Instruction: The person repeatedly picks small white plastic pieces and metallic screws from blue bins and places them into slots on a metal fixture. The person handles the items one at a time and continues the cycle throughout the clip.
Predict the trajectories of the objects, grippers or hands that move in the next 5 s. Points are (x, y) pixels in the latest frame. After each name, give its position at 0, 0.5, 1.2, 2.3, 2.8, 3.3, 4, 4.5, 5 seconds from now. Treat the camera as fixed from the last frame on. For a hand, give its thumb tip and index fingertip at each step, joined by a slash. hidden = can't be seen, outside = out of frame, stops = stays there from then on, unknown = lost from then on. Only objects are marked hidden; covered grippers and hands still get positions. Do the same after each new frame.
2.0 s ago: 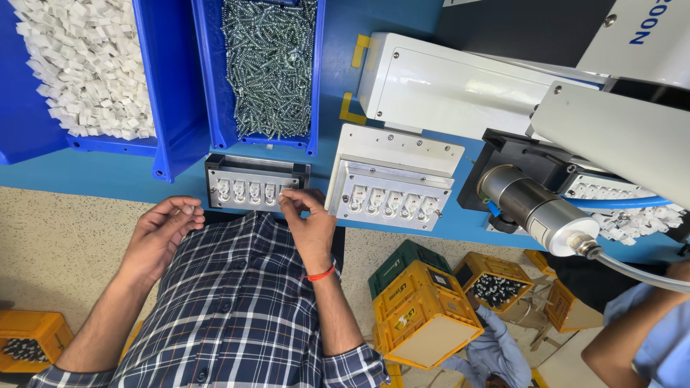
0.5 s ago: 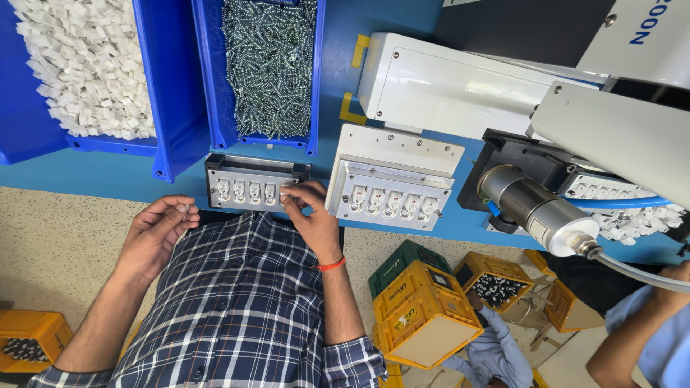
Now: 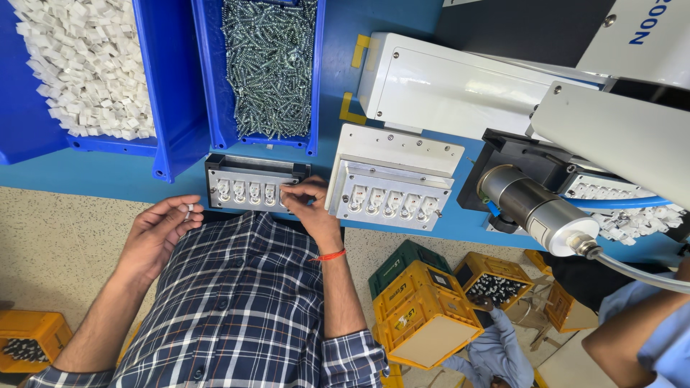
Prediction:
handful of small white plastic pieces: (189, 209) (192, 209) (177, 211) (188, 208) (185, 217) (208, 222) (197, 212) (199, 215) (204, 215)
left hand: (182, 208)/(195, 200) (184, 209)/(196, 201) (170, 210)/(181, 202) (181, 212)/(191, 201) (177, 213)/(190, 209) (201, 217)/(214, 215) (196, 213)/(210, 206) (195, 219)/(205, 210) (200, 219)/(214, 206)
right hand: (283, 196)/(282, 187) (268, 189)/(261, 168) (269, 170)/(269, 152) (268, 200)/(270, 193) (270, 194)/(269, 188) (223, 225)/(222, 204) (253, 194)/(251, 188) (250, 193)/(247, 185) (227, 213)/(222, 201)

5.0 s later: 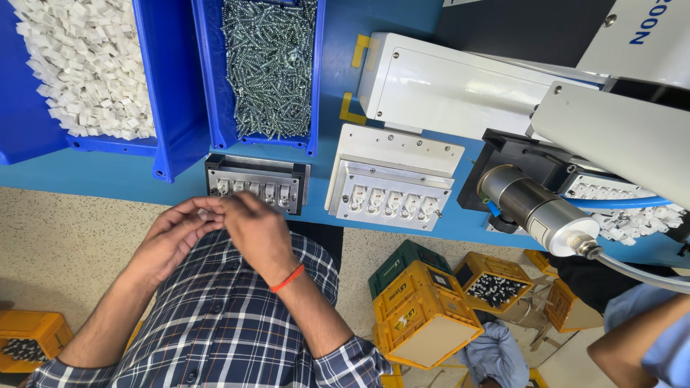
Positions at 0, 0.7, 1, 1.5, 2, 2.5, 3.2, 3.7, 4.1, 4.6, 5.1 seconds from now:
handful of small white plastic pieces: (205, 214) (195, 210) (196, 208) (215, 198) hidden hidden hidden hidden hidden hidden hidden
bunch of white switch assemblies: hidden hidden hidden hidden hidden hidden (210, 197) (212, 200) (187, 209) (44, 175) hidden
left hand: (202, 218)/(215, 205) (190, 213)/(195, 204) (189, 210)/(197, 200) (194, 201)/(204, 195) (217, 204)/(211, 180) (222, 202)/(215, 180) (230, 215)/(227, 190) (205, 203)/(216, 190) (163, 195)/(187, 199) (84, 177)/(100, 158) (244, 199)/(235, 173)
right hand: (228, 212)/(223, 201) (238, 192)/(237, 187) (240, 187)/(236, 184) (223, 199)/(221, 195) (220, 189)/(220, 186) (222, 188)/(220, 185) (268, 211)/(277, 191) (274, 203)/(279, 184) (266, 203)/(279, 185) (13, 207)/(15, 197) (237, 196)/(237, 167)

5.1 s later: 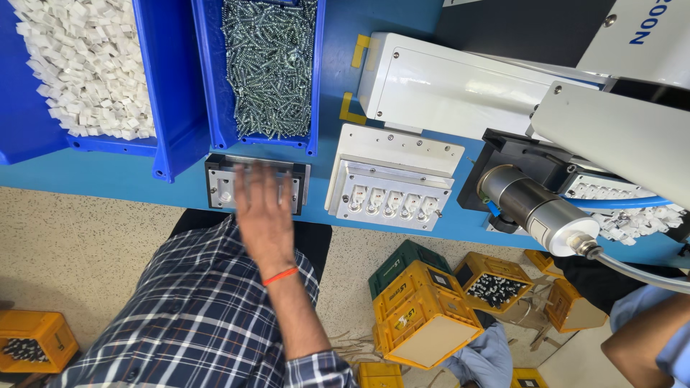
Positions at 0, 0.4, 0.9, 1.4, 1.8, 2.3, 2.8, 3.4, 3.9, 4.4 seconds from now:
metal five-slot fixture plate: (253, 192) (273, 228) (475, 224) hidden hidden hidden hidden hidden hidden hidden
metal five-slot fixture plate: (392, 202) (392, 202) (396, 204) (408, 221) (283, 253) (252, 207) (256, 193) stops
metal five-slot fixture plate: (604, 191) (604, 191) (604, 191) (604, 191) (604, 191) (610, 193) (395, 209) (395, 202) stops
left hand: (244, 199)/(235, 174) (86, 205)/(101, 200) (380, 224)/(400, 184) (383, 226)/(404, 203) (279, 269)/(261, 227) (247, 228)/(250, 187) (255, 213)/(259, 171) (266, 216)/(255, 189) (283, 192)/(285, 176) (297, 82)/(289, 62)
right hand: (237, 196)/(237, 167) (295, 227)/(294, 206) (470, 243)/(487, 217) (459, 230)/(473, 207) (540, 230)/(573, 217) (594, 216)/(605, 199) (382, 229)/(389, 184) (524, 171)/(561, 155) (562, 128)/(589, 119) (462, 234)/(474, 230)

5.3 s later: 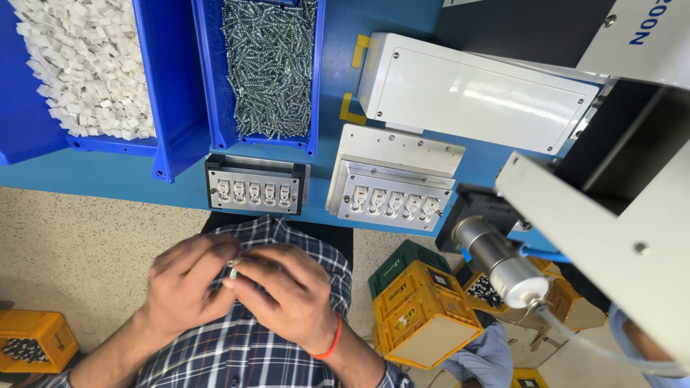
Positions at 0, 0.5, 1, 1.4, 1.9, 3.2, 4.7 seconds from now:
handful of metal screws: (231, 267) (212, 260) (171, 245) (185, 232) (205, 233) (214, 232) (201, 228)
left hand: (241, 265)/(234, 246) (214, 271)/(213, 252) (182, 256)/(191, 248) (192, 238)/(193, 231) (205, 243)/(209, 230) (210, 239)/(213, 226) (202, 234)/(204, 225)
right hand: (230, 281)/(244, 263) (213, 276)/(219, 265) (243, 265)/(247, 257) (285, 208)/(288, 204) (281, 208)/(281, 198) (218, 243)/(229, 229) (256, 202)/(254, 194)

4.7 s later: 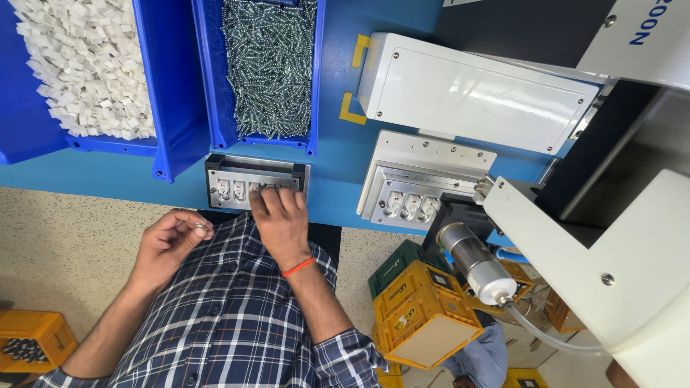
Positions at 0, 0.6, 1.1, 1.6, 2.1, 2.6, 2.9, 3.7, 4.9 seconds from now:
handful of metal screws: (202, 227) (211, 234) (176, 210) (202, 220) hidden hidden hidden hidden hidden
handful of small white plastic pieces: hidden hidden hidden hidden hidden hidden hidden (61, 81) (84, 137)
left hand: (202, 233)/(205, 224) (206, 237)/(207, 228) (175, 212)/(186, 210) (206, 221)/(216, 222) (145, 199)/(152, 194) (164, 119)/(143, 79) (168, 105)/(143, 90) (44, 71)/(58, 93) (69, 123)/(88, 129)
right hand: (257, 202)/(255, 194) (217, 238)/(218, 232) (240, 201)/(238, 194) (212, 233)/(207, 225) (227, 202)/(226, 196) (223, 203)/(224, 198) (219, 202)/(221, 202) (216, 230)/(226, 213) (285, 205)/(284, 196)

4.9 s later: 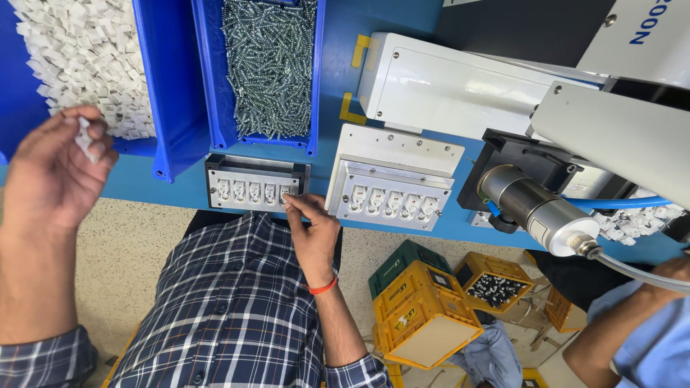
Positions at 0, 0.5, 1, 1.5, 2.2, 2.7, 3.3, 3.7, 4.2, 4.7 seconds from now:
handful of small white plastic pieces: (84, 138) (147, 224) (204, 232) (221, 223) (197, 222) (207, 221) (195, 222) (197, 222) (205, 224) (186, 224)
left hand: (69, 124)/(88, 130) (139, 212)/(153, 220) (200, 225)/(217, 222) (218, 215)/(237, 209) (206, 224)/(215, 214) (216, 224)/(228, 206) (191, 211)/(208, 212) (190, 215)/(207, 217) (201, 216)/(218, 209) (185, 215)/(199, 206)
right hand: (286, 206)/(285, 196) (284, 199)/(286, 190) (272, 205)/(277, 193) (257, 213)/(256, 203) (268, 191)/(268, 185) (226, 229)/(224, 216) (252, 194)/(252, 188) (237, 202)/(239, 189) (234, 200)/(234, 192) (236, 192)/(235, 189)

